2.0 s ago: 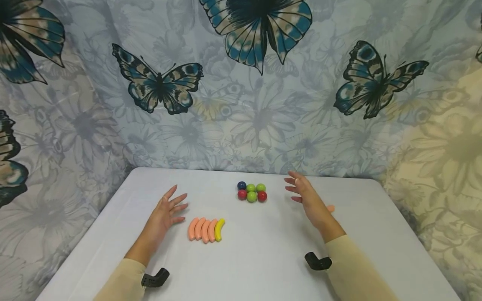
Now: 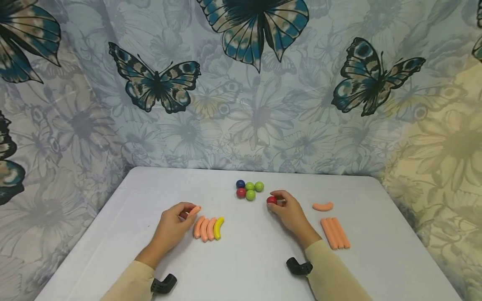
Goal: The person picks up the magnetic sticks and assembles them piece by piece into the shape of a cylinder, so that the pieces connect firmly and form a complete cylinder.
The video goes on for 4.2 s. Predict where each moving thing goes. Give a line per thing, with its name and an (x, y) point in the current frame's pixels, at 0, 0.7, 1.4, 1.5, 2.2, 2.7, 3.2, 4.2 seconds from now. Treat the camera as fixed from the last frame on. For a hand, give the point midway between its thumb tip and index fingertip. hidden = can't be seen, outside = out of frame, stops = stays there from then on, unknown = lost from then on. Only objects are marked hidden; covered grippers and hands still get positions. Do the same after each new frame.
red magnetic ball: (272, 201) (278, 215) (274, 223) (273, 224) (261, 231) (262, 231) (269, 229) (279, 241)
curved pink magnetic stick: (192, 213) (227, 221) (242, 235) (242, 235) (246, 234) (246, 233) (254, 225) (267, 226)
left hand: (204, 212) (239, 223) (253, 236) (252, 236) (256, 235) (256, 234) (252, 223) (225, 180)
right hand: (276, 201) (280, 216) (278, 224) (276, 225) (265, 232) (265, 232) (272, 229) (278, 224)

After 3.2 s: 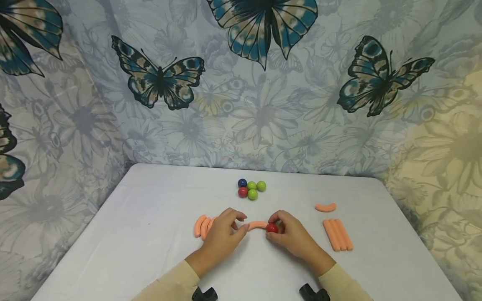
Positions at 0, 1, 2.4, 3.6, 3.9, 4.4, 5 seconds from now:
red magnetic ball: (272, 229) (282, 241) stops
red magnetic ball: (242, 192) (242, 192) (242, 206) (257, 223) (258, 223) (263, 219) (263, 218)
curved pink magnetic stick: (257, 225) (269, 226) (273, 225) (272, 229) (273, 228) (276, 227) (276, 225)
left hand: (254, 223) (227, 179) (252, 207) (265, 222) (252, 205) (236, 199) (236, 222)

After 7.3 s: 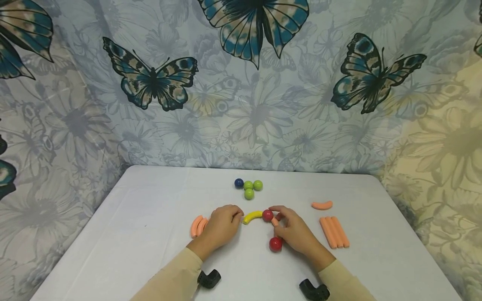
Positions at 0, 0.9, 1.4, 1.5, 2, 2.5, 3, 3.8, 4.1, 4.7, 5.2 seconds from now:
red magnetic ball: (276, 244) (277, 247) (282, 245) (282, 245) (274, 244) (266, 245) (264, 247) stops
red magnetic ball: (267, 216) (278, 218) (283, 217) (282, 217) (284, 218) (280, 221) (278, 223) stops
green magnetic ball: (249, 194) (249, 194) (249, 198) (251, 202) (248, 211) (252, 213) stops
curved pink magnetic stick: (276, 225) (284, 239) (284, 239) (284, 239) (285, 239) (279, 239) stops
curved pink magnetic stick: (194, 226) (194, 226) (194, 226) (194, 226) (194, 226) (194, 226) (194, 226) (194, 226) (194, 226) (191, 218) (202, 214)
curved yellow magnetic stick: (253, 216) (263, 214) (268, 212) (267, 213) (269, 211) (266, 212) stops
left hand: (248, 217) (250, 193) (259, 199) (259, 201) (258, 210) (259, 213) (257, 208) (213, 190) (209, 207) (202, 216) (211, 210)
right hand: (278, 219) (282, 218) (286, 218) (285, 217) (285, 218) (280, 220) (278, 220) (279, 219) (279, 219) (278, 219) (273, 233)

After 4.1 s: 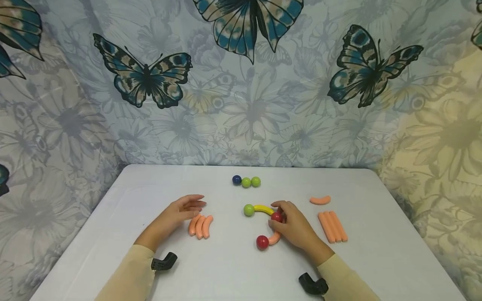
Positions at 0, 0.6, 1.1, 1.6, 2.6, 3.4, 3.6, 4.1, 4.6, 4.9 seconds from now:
red magnetic ball: (262, 242) (262, 242) (261, 243) (259, 243) (256, 242) (249, 241) (249, 241) (244, 239) (251, 241) (256, 245)
red magnetic ball: (276, 218) (277, 218) (274, 221) (274, 221) (274, 221) (274, 225) (273, 225) (270, 225) (267, 217) (264, 217)
green magnetic ball: (249, 210) (249, 210) (248, 210) (248, 210) (248, 213) (247, 212) (247, 212) (245, 211) (239, 215) (236, 222)
curved pink magnetic stick: (276, 237) (276, 236) (276, 236) (275, 235) (273, 235) (264, 242) (265, 242) (260, 241) (266, 234) (267, 234)
curved pink magnetic stick: (193, 225) (188, 216) (199, 211) (229, 222) (245, 231) (241, 229) (241, 229) (238, 225) (238, 232) (239, 240)
curved yellow magnetic stick: (264, 209) (263, 209) (261, 208) (262, 209) (260, 211) (262, 213) (262, 214) (260, 214) (253, 210) (249, 214)
left hand: (207, 205) (200, 214) (209, 207) (238, 220) (251, 226) (247, 223) (247, 223) (245, 220) (247, 215) (246, 222)
right hand: (277, 214) (276, 215) (272, 229) (271, 232) (268, 230) (271, 224) (271, 224) (271, 224) (277, 217) (281, 211)

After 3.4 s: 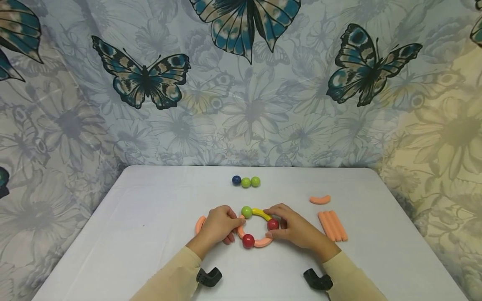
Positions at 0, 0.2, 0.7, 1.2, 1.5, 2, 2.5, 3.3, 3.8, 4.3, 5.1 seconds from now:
red magnetic ball: (249, 241) (249, 241) (244, 239) (251, 241) (256, 246) (264, 246) stops
red magnetic ball: (273, 225) (273, 225) (270, 225) (266, 217) (263, 218) (260, 216) stops
green magnetic ball: (247, 212) (246, 212) (245, 211) (239, 215) (236, 223) (236, 230) stops
curved pink magnetic stick: (264, 242) (264, 242) (260, 242) (266, 234) (267, 235) (270, 231) stops
curved pink magnetic stick: (240, 229) (240, 229) (237, 226) (238, 232) (239, 241) (245, 246) stops
curved yellow magnetic stick: (261, 213) (261, 214) (259, 214) (253, 211) (249, 214) (247, 217) stops
straight pink magnetic stick: (339, 226) (339, 226) (339, 226) (339, 226) (339, 226) (339, 226) (339, 226) (339, 226) (344, 222) (347, 218) (302, 210)
right hand: (271, 224) (271, 224) (271, 224) (277, 217) (281, 210) (311, 188) (339, 192) (340, 211) (346, 212) (350, 209) (309, 206)

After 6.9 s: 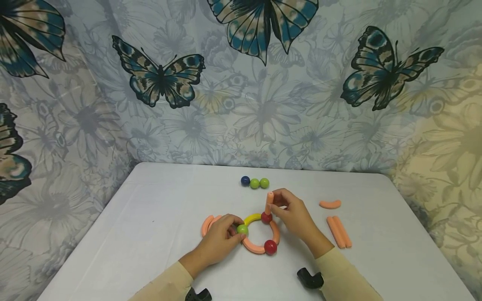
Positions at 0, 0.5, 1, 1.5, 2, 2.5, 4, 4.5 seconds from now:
straight pink magnetic stick: (343, 232) (343, 232) (343, 232) (343, 232) (343, 232) (345, 228) (309, 221) (281, 234)
right hand: (275, 203) (286, 197) (322, 200) (358, 203) (348, 215) (348, 218) (316, 218) (287, 232)

